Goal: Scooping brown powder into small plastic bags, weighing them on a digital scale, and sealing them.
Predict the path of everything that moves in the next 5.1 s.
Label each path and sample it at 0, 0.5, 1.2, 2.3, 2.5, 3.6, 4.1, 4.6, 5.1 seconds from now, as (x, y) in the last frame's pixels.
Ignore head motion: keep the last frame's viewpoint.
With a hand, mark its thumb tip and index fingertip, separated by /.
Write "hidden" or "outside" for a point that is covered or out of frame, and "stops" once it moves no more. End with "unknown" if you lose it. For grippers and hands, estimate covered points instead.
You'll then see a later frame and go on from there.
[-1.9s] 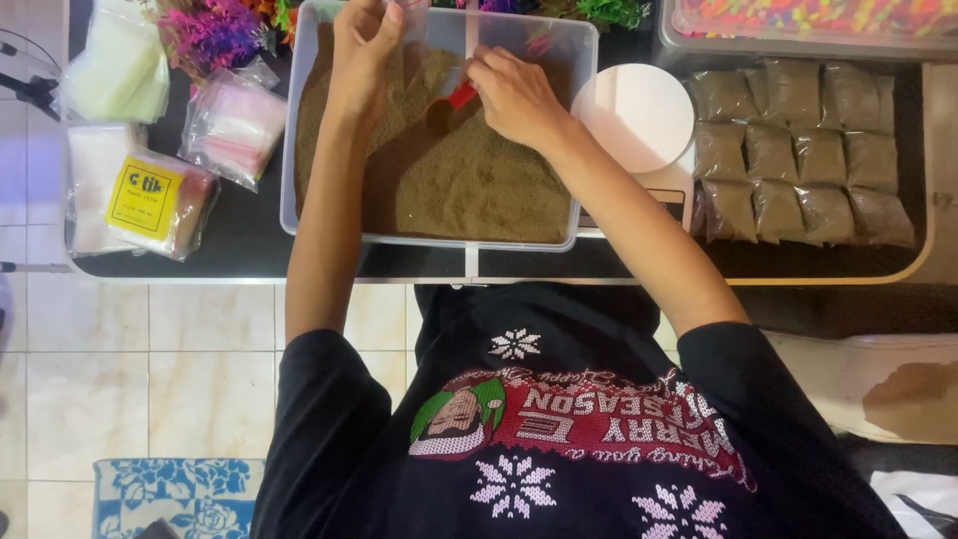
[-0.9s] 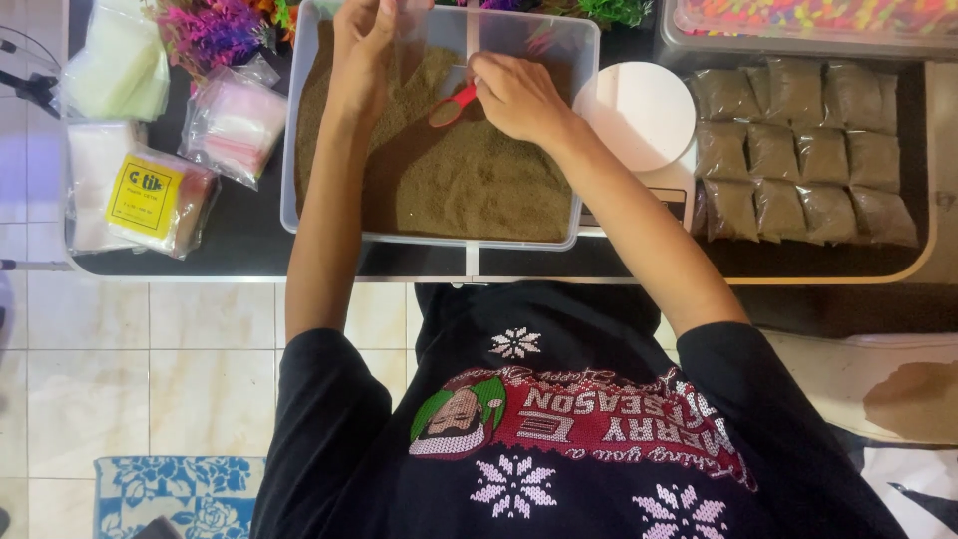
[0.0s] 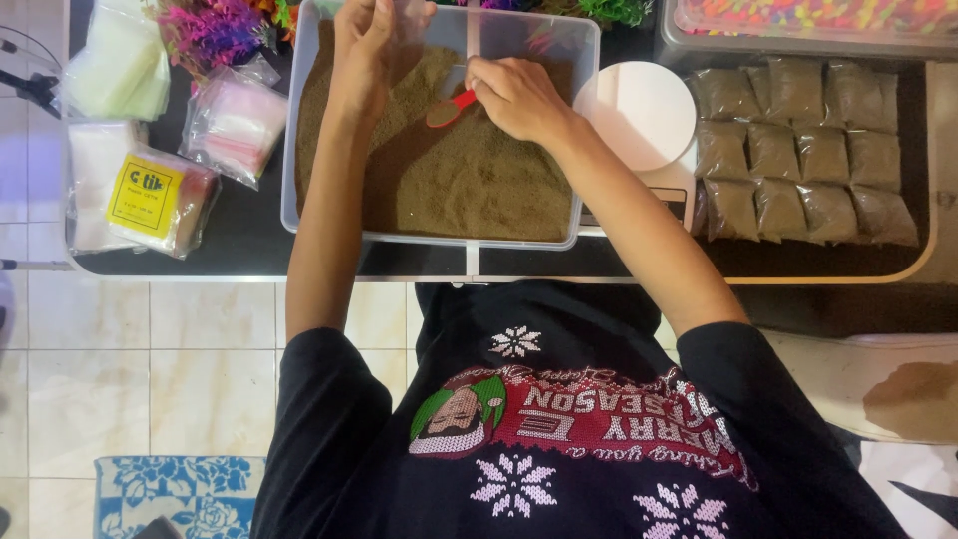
red plastic measuring scoop: (457, 105) (461, 64) (493, 14) (465, 23) (489, 7) (487, 55) (486, 66) (480, 65) (479, 72)
small clear plastic bag: (407, 33) (404, 37) (431, 39) (428, 38) (416, 29) (270, 25) (359, 30) stops
left hand: (388, 4)/(414, 17) (388, 0)/(415, 1) (442, 21)/(449, 30) (436, 14)/(446, 46) outside/(419, 30) (173, 9)/outside outside/(352, 17) outside outside
right hand: (477, 77)/(475, 94) (479, 71)/(478, 62) (500, 25)/(499, 8) (498, 32)/(483, 22) (520, 22)/outside (499, 50)/(489, 40) (503, 65)/(496, 56) (515, 69)/(498, 51) (510, 75)/(494, 59)

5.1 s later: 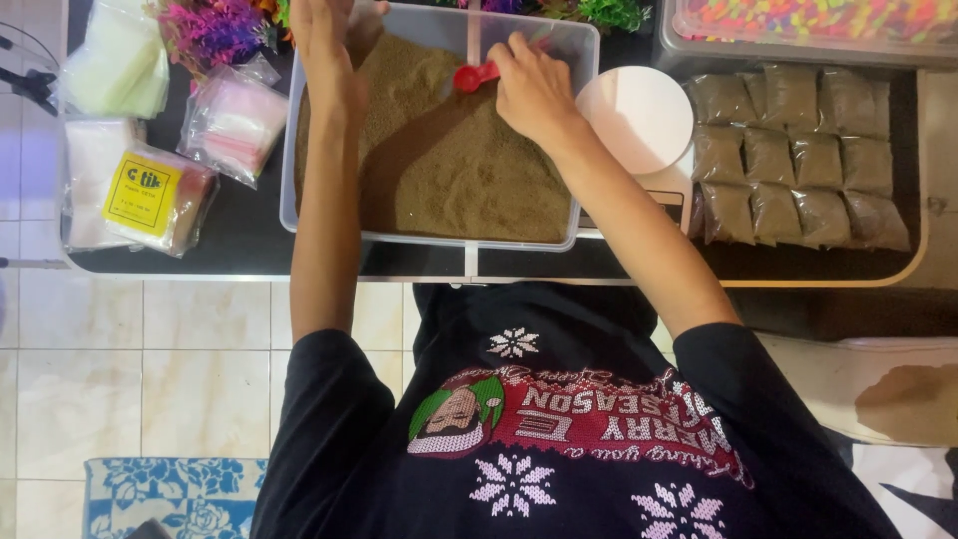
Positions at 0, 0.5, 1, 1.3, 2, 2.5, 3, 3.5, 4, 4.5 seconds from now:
red plastic measuring scoop: (479, 75) (468, 95) (467, 101) (465, 109) (463, 114) (462, 112) (459, 111) (457, 109) stops
left hand: outside outside outside (296, 1)/outside outside outside outside (342, 1)/outside stops
right hand: (509, 78)/(494, 62) (498, 86)/(476, 77) (491, 95)/(475, 87) (488, 96)/(467, 99) (487, 99)/(463, 110) (486, 99)/(462, 107) (484, 99)/(463, 102) (484, 95)/(463, 95) (485, 90)/(465, 88) (484, 88)/(466, 87)

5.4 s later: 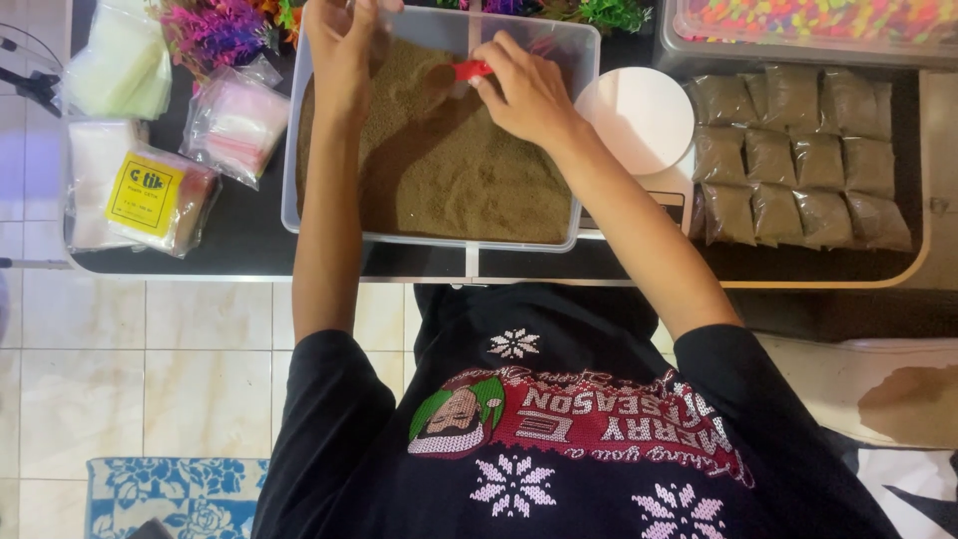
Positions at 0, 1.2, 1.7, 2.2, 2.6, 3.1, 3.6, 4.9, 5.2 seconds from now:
red plastic measuring scoop: (461, 73) (477, 35) (474, 39) (465, 62) (463, 50) (479, 30) (491, 15) (478, 72) (483, 73)
small clear plastic bag: (374, 33) (442, 57) (446, 59) (446, 70) (443, 65) (437, 49) (406, 25) (378, 25) (395, 26)
left hand: outside (438, 36)/(445, 33) (437, 39)/(445, 37) (446, 41)/(455, 75) (449, 42)/(455, 76) (431, 31)/(456, 36) (387, 29)/outside (353, 16)/outside (387, 28)/outside
right hand: (475, 79)/(477, 67) (491, 40)/(492, 30) (487, 46)/(487, 36) (475, 65)/(470, 58) (484, 45)/(481, 49) (508, 27)/(507, 29) (511, 28)/(510, 20) (500, 79)/(494, 60) (505, 77)/(496, 56)

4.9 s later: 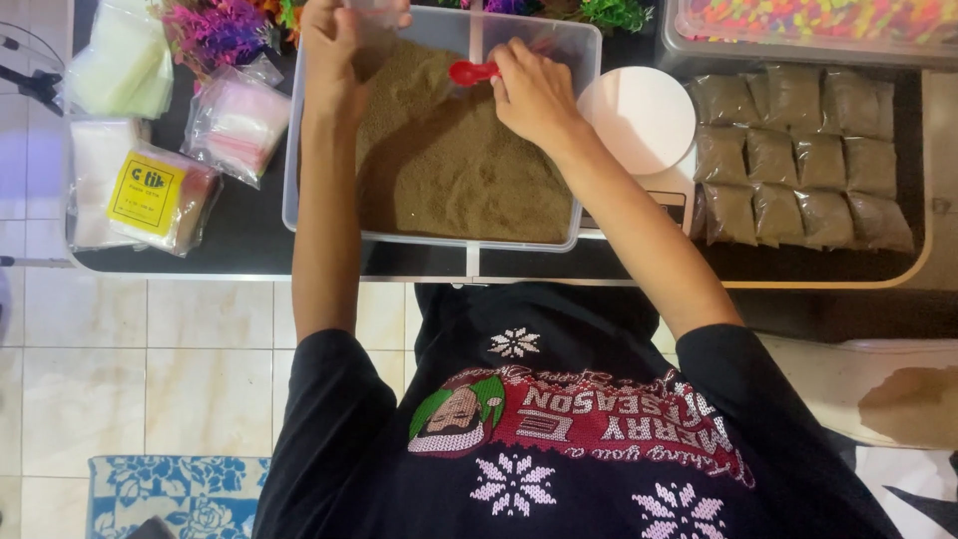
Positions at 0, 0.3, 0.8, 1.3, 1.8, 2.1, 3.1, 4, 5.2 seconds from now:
red plastic measuring scoop: (477, 73) (483, 74) (476, 74) (461, 97) (464, 93) (464, 96) (460, 114) (457, 112) (446, 100)
small clear plastic bag: (377, 27) (395, 27) (399, 27) stops
left hand: (352, 18)/outside (386, 30)/outside (387, 31)/outside (390, 31)/outside (391, 32)/outside (390, 31)/(401, 6) (385, 30)/(401, 6) (384, 31)/outside (388, 30)/(403, 6)
right hand: (499, 80)/(493, 61) (504, 78)/(495, 57) (507, 80)/(485, 59) (491, 94)/(477, 83) (491, 91)/(472, 75) (495, 97)/(471, 79) (483, 110)/(469, 109) (473, 114)/(459, 104) (471, 96)/(456, 87)

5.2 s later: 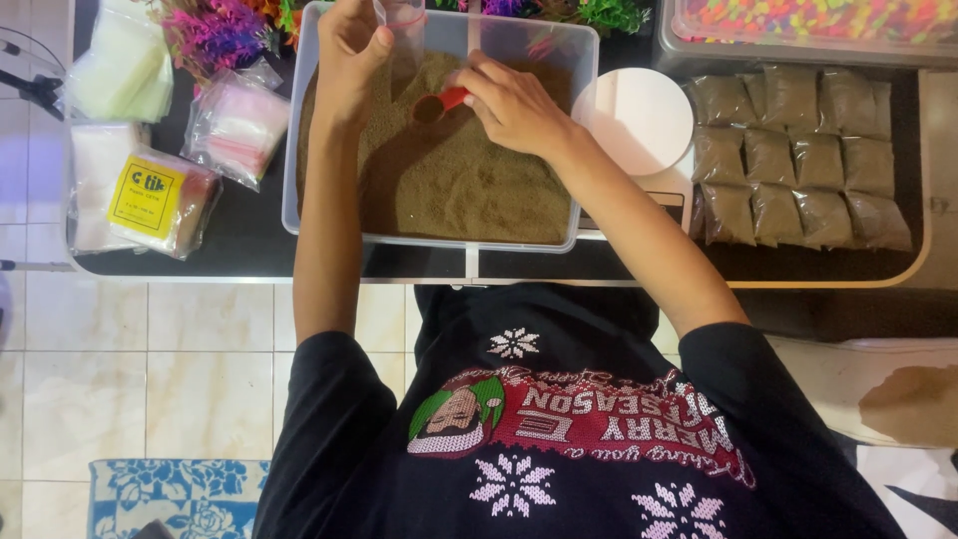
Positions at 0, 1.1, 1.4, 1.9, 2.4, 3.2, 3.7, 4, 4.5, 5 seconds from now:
red plastic measuring scoop: (445, 102) (465, 50) (480, 23) (480, 22) (460, 55) (476, 23) (493, 12) (486, 24) (485, 60) (480, 77)
small clear plastic bag: (403, 33) (402, 26) (412, 24) (428, 49) (430, 59) (433, 48) (392, 25) (378, 22) (360, 32) (354, 33)
left hand: (387, 33)/(401, 9) (396, 18)/(388, 29) (415, 25)/outside (438, 47)/(441, 25) (444, 60)/(447, 31) (433, 38)/(440, 11) (341, 0)/outside (317, 7)/outside (301, 8)/outside (296, 4)/outside
right hand: (470, 98)/(455, 89) (488, 58)/(478, 44) (501, 34)/(491, 18) (504, 33)/(490, 17) (482, 58)/(467, 42) (511, 35)/(499, 24) (522, 29)/(512, 5) (513, 36)/(502, 21) (515, 76)/(500, 52) (512, 85)/(487, 64)

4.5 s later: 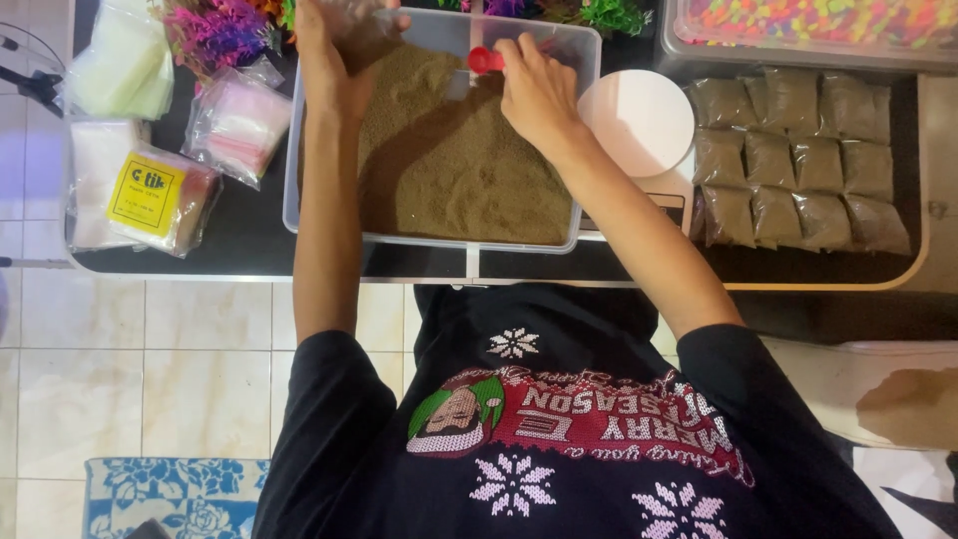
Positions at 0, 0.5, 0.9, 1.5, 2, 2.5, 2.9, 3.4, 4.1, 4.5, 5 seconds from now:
red plastic measuring scoop: (488, 60) (482, 77) (474, 83) (473, 96) (468, 120) (460, 114) (455, 116) (453, 116) (454, 102) (460, 79) (487, 33)
small clear plastic bag: (364, 30) (358, 31) (357, 31) (362, 33) (362, 34) (355, 32) (356, 30) (357, 32) (370, 31) (375, 25) (416, 28)
left hand: (306, 5)/outside (300, 1)/outside (294, 2)/(347, 10) (316, 7)/outside outside outside outside outside outside outside (435, 33)/(411, 6)
right hand: (518, 76)/(503, 52) (514, 85)/(489, 64) (504, 92)/(479, 73) (502, 102)/(475, 88) (488, 115)/(458, 116) (481, 107)/(454, 105) (480, 106)/(456, 105) (480, 103)/(471, 113) (479, 94)/(469, 96) (476, 83)/(471, 76) (496, 41)/(494, 35)

